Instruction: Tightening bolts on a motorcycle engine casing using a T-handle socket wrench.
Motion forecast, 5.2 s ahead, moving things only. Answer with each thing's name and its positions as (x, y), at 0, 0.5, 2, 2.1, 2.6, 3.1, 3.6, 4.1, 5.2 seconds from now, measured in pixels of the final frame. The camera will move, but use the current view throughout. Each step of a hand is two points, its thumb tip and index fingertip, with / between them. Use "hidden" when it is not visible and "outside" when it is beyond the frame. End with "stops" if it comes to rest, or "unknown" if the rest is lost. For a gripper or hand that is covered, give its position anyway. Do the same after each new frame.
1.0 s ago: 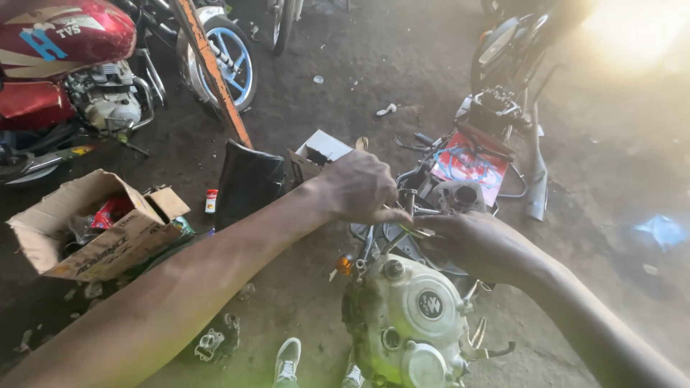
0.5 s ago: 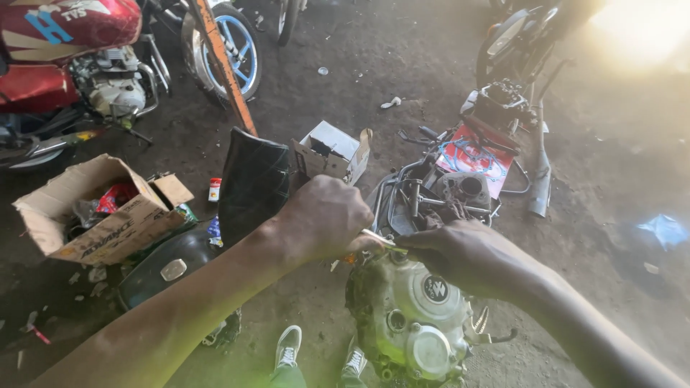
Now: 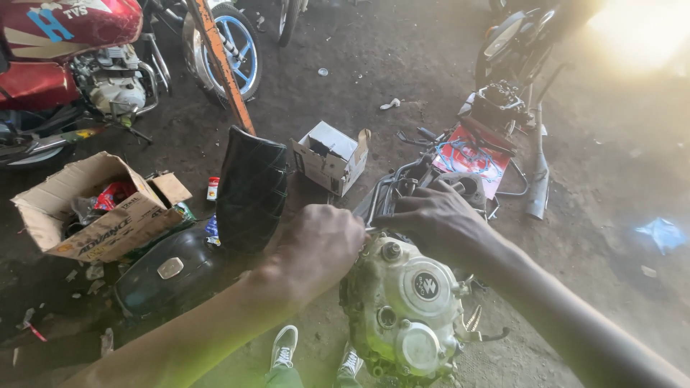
metal T-handle socket wrench: (373, 230) (371, 234) (371, 242) (367, 242) (380, 257) (374, 291) (370, 297) (366, 295) (374, 354)
left hand: (341, 238)/(328, 245) (361, 241)/(344, 240) (359, 249)/(343, 241) (361, 246)/(344, 236) (371, 266)/(345, 265) (343, 300)/(342, 307) (354, 297)/(346, 296) (360, 304)/(336, 292) (345, 356)/(351, 354)
right hand: (397, 231)/(369, 229) (404, 228)/(373, 222) (385, 252)/(374, 248) (385, 252)/(374, 245) (402, 276)/(386, 267) (387, 296)/(373, 291) (386, 304)/(374, 292) (391, 317)/(379, 305) (394, 359)/(389, 343)

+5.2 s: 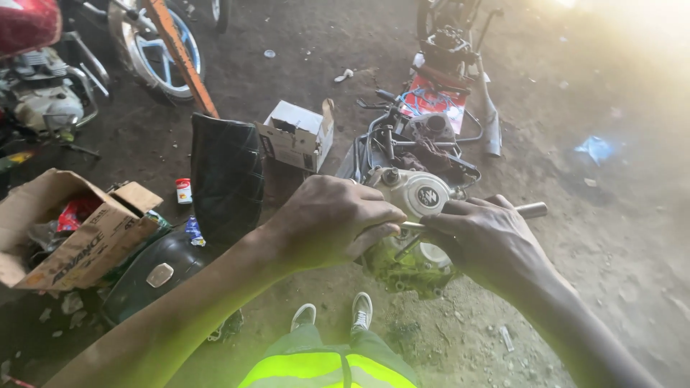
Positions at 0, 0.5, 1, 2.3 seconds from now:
metal T-handle socket wrench: (413, 227) (410, 243) (418, 259) (489, 208)
left hand: (395, 223)/(398, 225) (380, 251)/(379, 256) (398, 267)/(395, 265) (469, 283)/(453, 220)
right hand: (428, 233)/(419, 226) (417, 248)/(410, 239) (429, 265)/(426, 256) (529, 220)/(513, 215)

